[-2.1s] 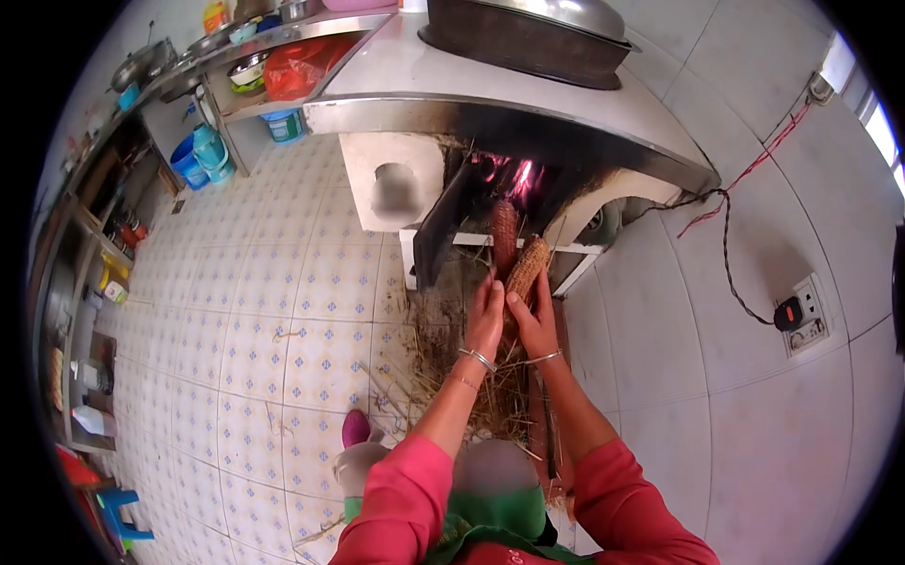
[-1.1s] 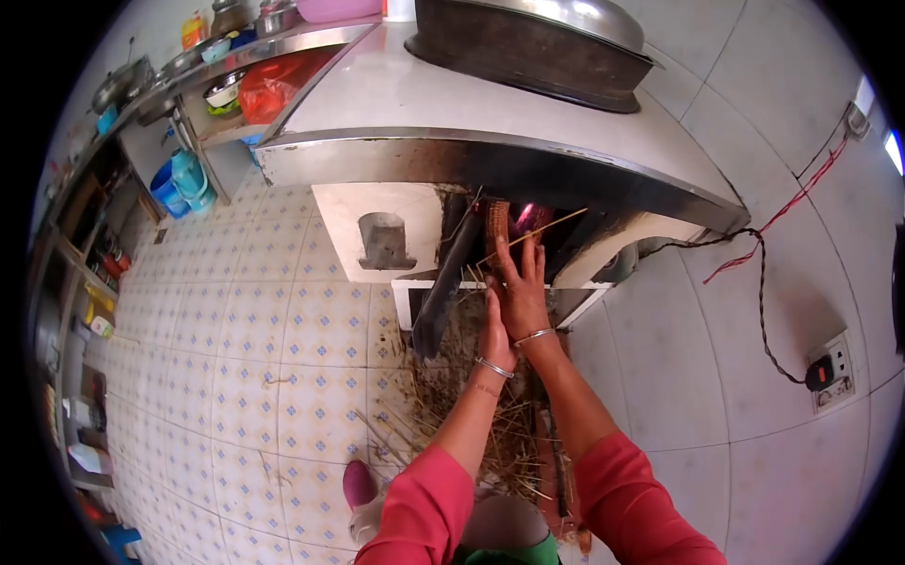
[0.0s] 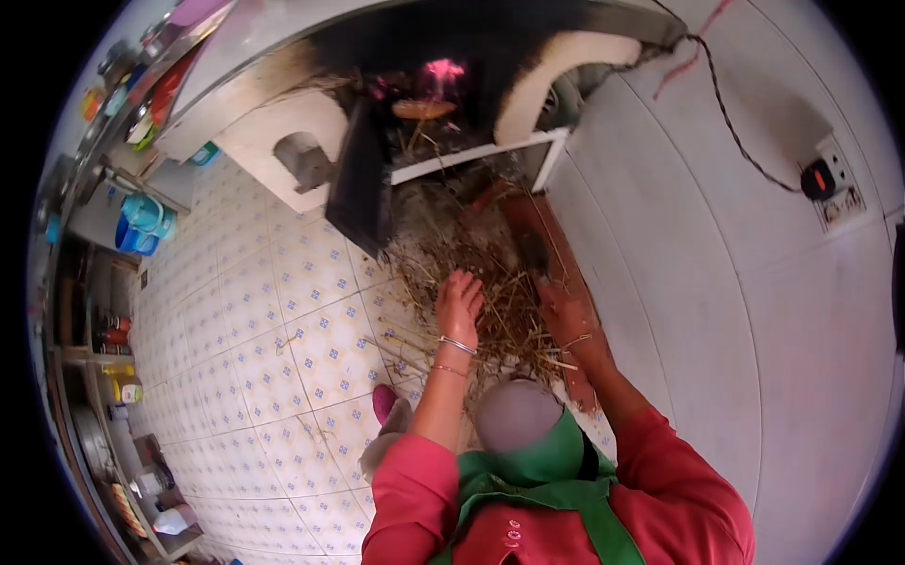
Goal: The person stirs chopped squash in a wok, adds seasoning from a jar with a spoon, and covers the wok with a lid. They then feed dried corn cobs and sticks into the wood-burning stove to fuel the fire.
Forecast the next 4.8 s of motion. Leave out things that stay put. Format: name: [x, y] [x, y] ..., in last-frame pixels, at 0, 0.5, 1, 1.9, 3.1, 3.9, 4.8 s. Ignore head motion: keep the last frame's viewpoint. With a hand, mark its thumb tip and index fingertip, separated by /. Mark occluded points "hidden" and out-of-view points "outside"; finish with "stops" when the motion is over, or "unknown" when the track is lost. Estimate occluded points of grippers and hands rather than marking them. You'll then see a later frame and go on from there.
short orange corn cob: [619, 402] [619, 402] [619, 402] [619, 402] [619, 402] [620, 397] [486, 357]
long red corn cob: [489, 195] [489, 195] [489, 195] [489, 195] [506, 300] [492, 294] [492, 294]
long-handled metal fire shovel: [544, 287] [544, 287] [550, 311] [526, 267] [551, 328] [545, 309] [545, 309]
left hand: [454, 278]/[460, 273] [481, 313]/[485, 314] [486, 323]/[491, 324] [468, 329]/[473, 327] [479, 351]/[486, 349] [490, 364]/[498, 364] [468, 349]/[466, 352]
right hand: [548, 305]/[542, 283] [567, 342]/[569, 335] [561, 369]/[560, 359] [549, 293]/[545, 273] [574, 374]/[574, 360] [616, 401]/[620, 403] [495, 321]/[492, 315]

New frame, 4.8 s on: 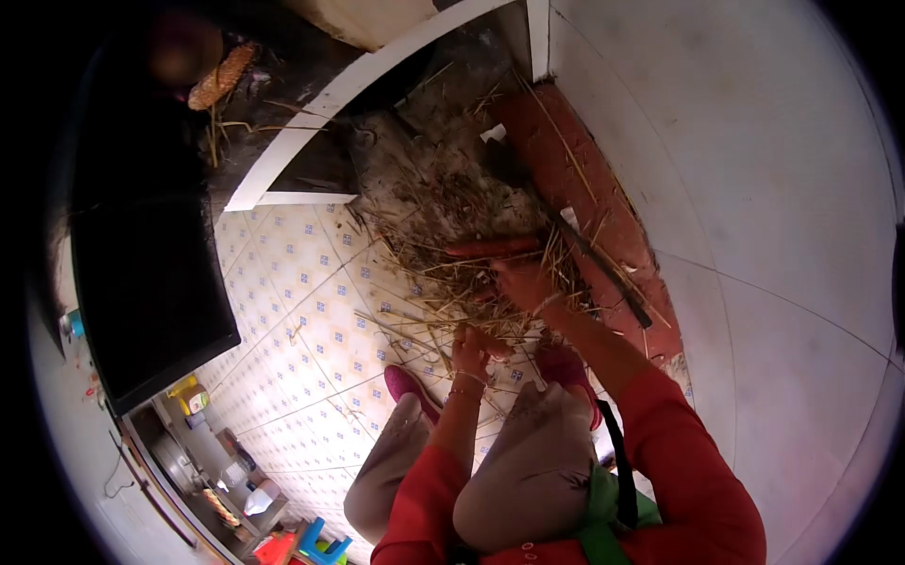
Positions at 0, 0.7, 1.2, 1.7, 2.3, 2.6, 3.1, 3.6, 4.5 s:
short orange corn cob: [489, 345] [450, 315] [440, 321] [436, 350] [447, 339] [447, 357] [429, 346] [473, 326] [434, 311]
long red corn cob: [492, 247] [565, 276] [519, 258] [504, 253] [466, 238] [466, 238] [466, 238] [466, 238] hidden
bundle of dry straw: [474, 290] [483, 284] [462, 273] [462, 287] [457, 281] [436, 268] [459, 271] [484, 284] [442, 270]
left hand: [470, 328]/[470, 329] [448, 314]/[436, 305] [448, 327]/[432, 319] [446, 353]/[433, 351] [477, 335]/[470, 327] [457, 343]/[452, 338] [463, 345]/[450, 332] [486, 320]/[470, 310] [445, 303]/[434, 292]
right hand: [496, 294]/[493, 285] [578, 314]/[587, 287] [531, 304]/[539, 272] [559, 332]/[561, 305] [485, 358]/[479, 343] [432, 302]/[422, 289] [433, 320]/[420, 301] [511, 331]/[502, 314] [459, 324]/[446, 306]

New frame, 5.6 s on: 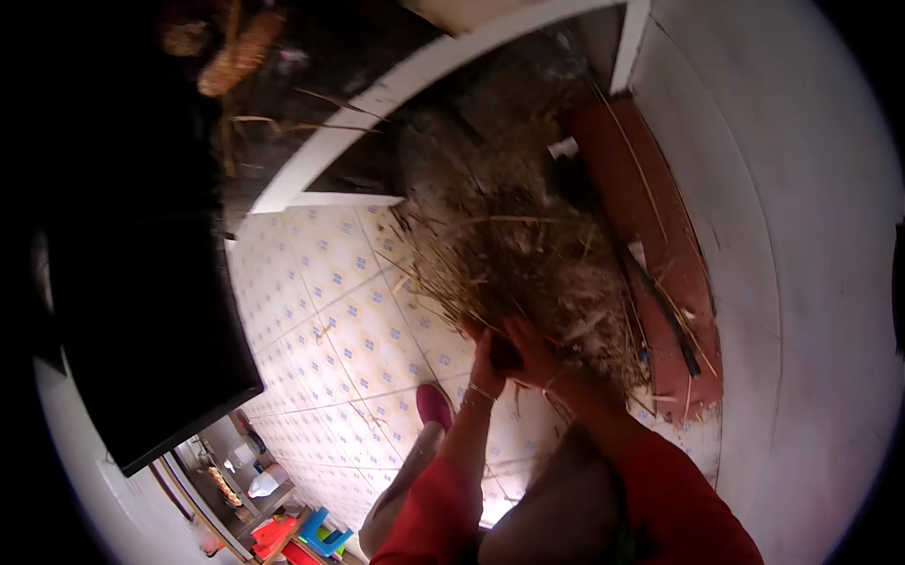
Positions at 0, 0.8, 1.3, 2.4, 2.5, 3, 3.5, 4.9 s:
long red corn cob: hidden [310, 336] [116, 128] hidden hidden hidden hidden [92, 133]
bundle of dry straw: [474, 290] [337, 256] [135, 110] [262, 41] [258, 36] [249, 19] [241, 56] [241, 56]
long yellow straw stalk: hidden [182, 183] [89, 305] [264, 432] stops
black stove door: [149, 332] [149, 332] [103, 290] [157, 284] stops
left hand: [487, 332]/[500, 325] [307, 437]/[336, 332] [66, 181]/[126, 111] [200, 415]/[212, 327] [256, 438]/[265, 361] [352, 487]/[397, 459] [364, 498]/[414, 474] [454, 501]/[472, 485]
right hand: [501, 372]/[508, 320] [388, 470]/[362, 378] unknown

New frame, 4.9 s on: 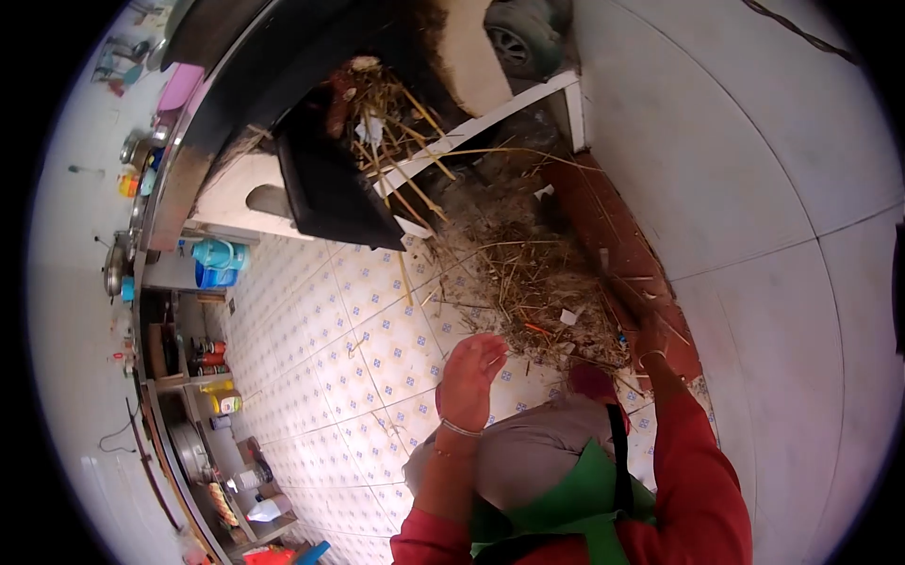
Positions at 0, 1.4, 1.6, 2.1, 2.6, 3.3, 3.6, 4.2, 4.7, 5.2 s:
long-handled metal fire shovel: [611, 290] [425, 208] [418, 214] [508, 302] [446, 253] [454, 233] [534, 291] [610, 312] [586, 287] [500, 287]
bundle of dry straw: [382, 116] [370, 132] [358, 126] [358, 135] [358, 116] [364, 101] [373, 99] stops
long yellow straw stalk: [400, 261] [400, 261] [400, 261] [400, 261] [400, 261] [400, 261] [400, 261] [400, 261] [374, 162] [353, 150]
left hand: [474, 345]/[485, 338] [472, 356]/[482, 345] [471, 352]/[482, 342] [482, 358]/[492, 348] [474, 352]/[482, 343] [479, 351]/[490, 341] [474, 345]/[482, 337] [449, 256]/[410, 265] [439, 208]/[452, 203] [428, 184]/[446, 172]
right hand: [637, 338]/[646, 320] [468, 251]/[460, 240] [467, 245]/[456, 238] [562, 402]/[543, 385] [500, 318]/[485, 307] [530, 329]/[512, 316] [593, 403]/[576, 386] [624, 362]/[627, 357] [599, 316]/[603, 303] [457, 224]/[459, 193]

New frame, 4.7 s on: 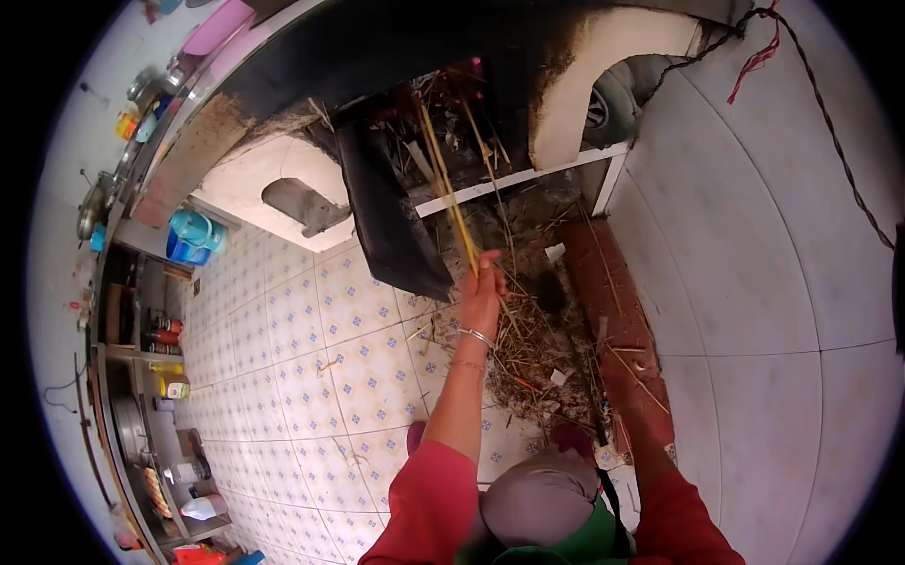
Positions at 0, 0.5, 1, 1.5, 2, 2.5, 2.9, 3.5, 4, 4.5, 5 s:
long-handled metal fire shovel: [587, 353] [550, 360] [550, 360] [550, 360] [550, 360] [550, 360] [550, 360] hidden hidden [575, 365] [586, 364]
long yellow straw stalk: [451, 198] [400, 182] [343, 194] [330, 232] [234, 182] hidden hidden hidden hidden hidden hidden
left hand: [485, 258]/[494, 254] [490, 234]/[506, 224] [484, 224]/[500, 214] [478, 222]/[491, 222] [485, 213]/[460, 195] [476, 243]/[461, 214] [469, 243]/[475, 224] [494, 250]/[489, 230] [544, 271]/[551, 264] [523, 358]/[528, 352] [521, 389]/[527, 376]
right hand: [597, 383]/[601, 370] [506, 282]/[509, 247] [506, 275]/[507, 248] [498, 287]/[495, 264] [475, 207]/[477, 212] [409, 89]/[418, 67] [488, 208]/[482, 230] [408, 92]/[408, 94] [594, 390]/[600, 377] [590, 422]/[599, 412] [597, 459]/[597, 441]

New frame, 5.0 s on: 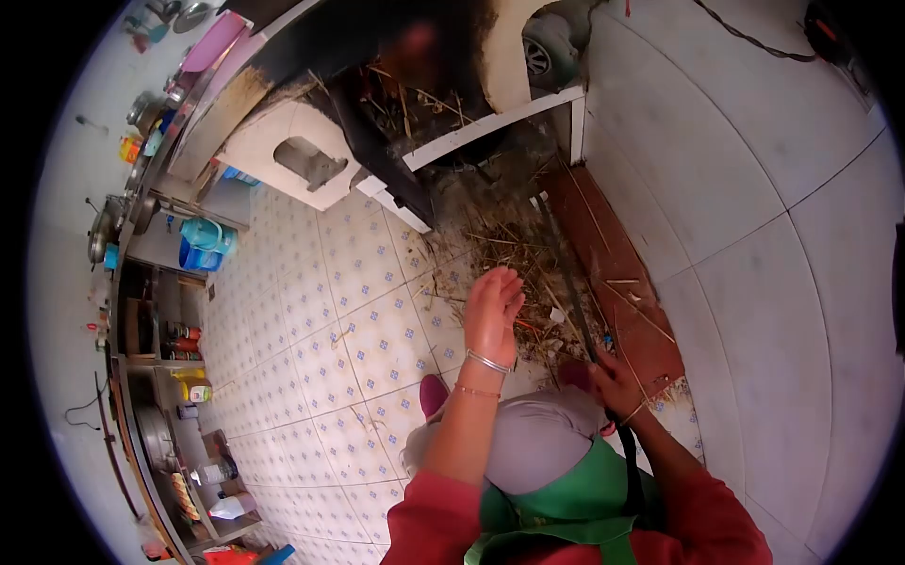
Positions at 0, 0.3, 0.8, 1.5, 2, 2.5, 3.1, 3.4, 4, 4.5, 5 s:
long-handled metal fire shovel: [568, 275] [503, 243] [466, 188] [485, 203] [457, 157] [459, 162] [490, 179] [521, 234] [564, 307] [547, 237] [507, 191]
bundle of dry straw: [403, 96] [403, 96] [403, 96] [409, 83] [412, 76] [407, 75] [401, 68] stops
long yellow straw stalk: hidden [508, 270] [452, 199] [480, 230] [450, 158] [452, 177] [494, 227] [477, 234] [479, 256] [487, 242] [484, 239]
left hand: [496, 277]/[502, 270] [502, 271]/[509, 258] [486, 259]/[487, 243] [505, 270]/[513, 259] [496, 257]/[496, 241] [506, 265]/[502, 239] [516, 266]/[524, 262] [500, 271]/[506, 270] [492, 277]/[497, 275] [503, 266]/[504, 264] [500, 266]/[504, 264]
right hand: [593, 367]/[591, 352] [547, 325]/[538, 307] [492, 229]/[488, 220] [524, 293]/[518, 268] [480, 195]/[475, 196] [487, 206]/[482, 196] [540, 285]/[531, 263] [572, 340]/[565, 317] [586, 348]/[587, 332] [559, 276]/[563, 259] [526, 230]/[525, 217]

